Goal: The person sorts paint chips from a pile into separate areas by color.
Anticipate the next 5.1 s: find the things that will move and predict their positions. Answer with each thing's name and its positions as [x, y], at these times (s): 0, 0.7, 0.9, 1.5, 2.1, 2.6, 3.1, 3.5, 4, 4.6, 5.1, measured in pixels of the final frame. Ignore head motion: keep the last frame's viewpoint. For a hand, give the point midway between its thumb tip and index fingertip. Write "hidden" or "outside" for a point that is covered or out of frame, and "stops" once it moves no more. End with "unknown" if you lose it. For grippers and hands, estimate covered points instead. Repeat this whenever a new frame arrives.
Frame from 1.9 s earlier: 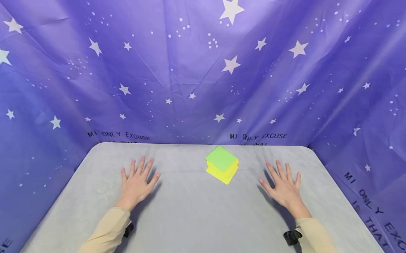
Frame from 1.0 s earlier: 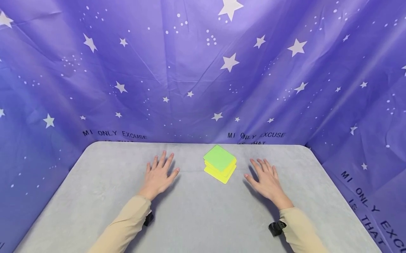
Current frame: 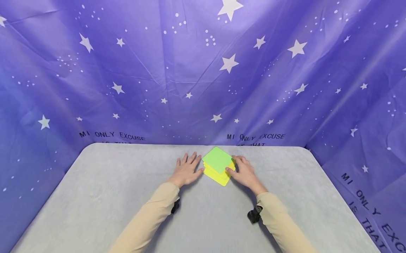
green square paint chip: [218, 160] [217, 160] [218, 162] [216, 165] [212, 165] [209, 169] [210, 175] [208, 183] [192, 187] [171, 193] [154, 197]
left hand: [204, 163] [209, 164] [210, 167] [208, 164] [203, 167] [200, 172] [200, 176] [198, 180] [182, 187] [159, 193] [142, 197]
right hand: [233, 163] [229, 165] [230, 166] [226, 169] [226, 165] [225, 167] [224, 176] [222, 183] [208, 189] [187, 194] [169, 198]

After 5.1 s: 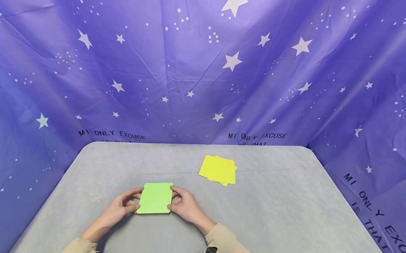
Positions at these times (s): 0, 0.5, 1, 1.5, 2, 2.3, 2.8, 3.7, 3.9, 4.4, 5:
yellow square paint chip: [214, 169] [214, 169] [214, 169] [214, 169] [214, 169] [214, 169] [214, 169] [212, 169] [212, 171] [214, 173] [219, 179]
left hand: [143, 197] [141, 199] [142, 198] [143, 193] [161, 187] [171, 185] [191, 174] [204, 168] [202, 168] [206, 170] [212, 178]
right hand: [170, 198] [167, 200] [168, 200] [173, 197] [198, 185] [215, 179] [228, 174] [226, 174] [226, 174] [227, 173] [234, 179]

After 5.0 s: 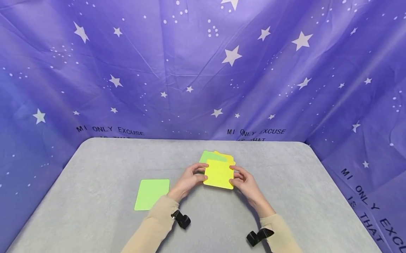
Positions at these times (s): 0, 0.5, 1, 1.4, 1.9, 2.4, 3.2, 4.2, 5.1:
yellow square paint chip: [219, 174] [229, 185] [236, 193] [238, 196] stops
green square paint chip: [211, 157] [211, 157] [211, 157] [211, 157] [211, 157] [211, 157] [211, 157] [207, 165] [207, 168]
left hand: [211, 173] [221, 184] [228, 193] [230, 197] [231, 197] [230, 196] [212, 182] [198, 163] [199, 167]
right hand: [233, 175] [243, 185] [249, 194] [250, 196] [250, 197] [249, 197] [240, 187] [226, 171] [225, 170]

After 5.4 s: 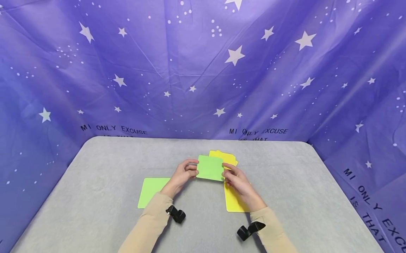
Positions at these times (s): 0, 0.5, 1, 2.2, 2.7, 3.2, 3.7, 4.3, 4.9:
green square paint chip: [210, 168] [206, 170] [197, 173] [160, 189] [157, 191] stops
left hand: [201, 168] [196, 170] [187, 174] [150, 192] [146, 194] [144, 193] [149, 189] [160, 185] [180, 182]
right hand: [225, 170] [219, 172] [210, 175] [175, 188] [170, 192] [169, 194] [178, 191] [200, 184] [224, 175]

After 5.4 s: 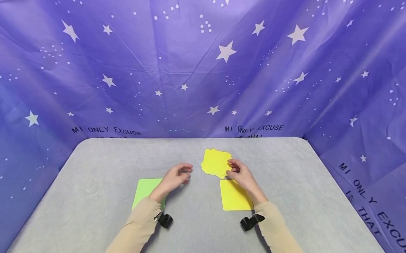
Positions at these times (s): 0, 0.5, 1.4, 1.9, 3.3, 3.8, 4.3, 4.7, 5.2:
yellow square paint chip: [216, 162] [216, 163] [212, 167] [213, 172] [234, 191] [233, 194] stops
left hand: [193, 172] [203, 164] [201, 169] [204, 175] [223, 192] [222, 193] [220, 192] [220, 192] [215, 191]
right hand: [231, 168] [230, 166] [225, 171] [227, 173] [248, 191] [248, 196] [249, 195] [248, 195] [246, 191]

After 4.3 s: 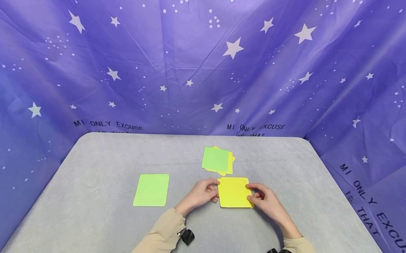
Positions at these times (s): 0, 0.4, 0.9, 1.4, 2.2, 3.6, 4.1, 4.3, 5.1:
green square paint chip: [216, 159] [216, 159] [216, 159] [216, 159] [216, 159] [213, 166] [209, 171] [206, 173] [190, 178]
left hand: [222, 189] [221, 189] [217, 188] [207, 183] [203, 160] [205, 168] [200, 172] [197, 173] [181, 177]
right hand: [250, 193] [249, 192] [248, 189] [242, 179] [231, 162] [229, 167] [224, 173] [221, 174] [205, 178]

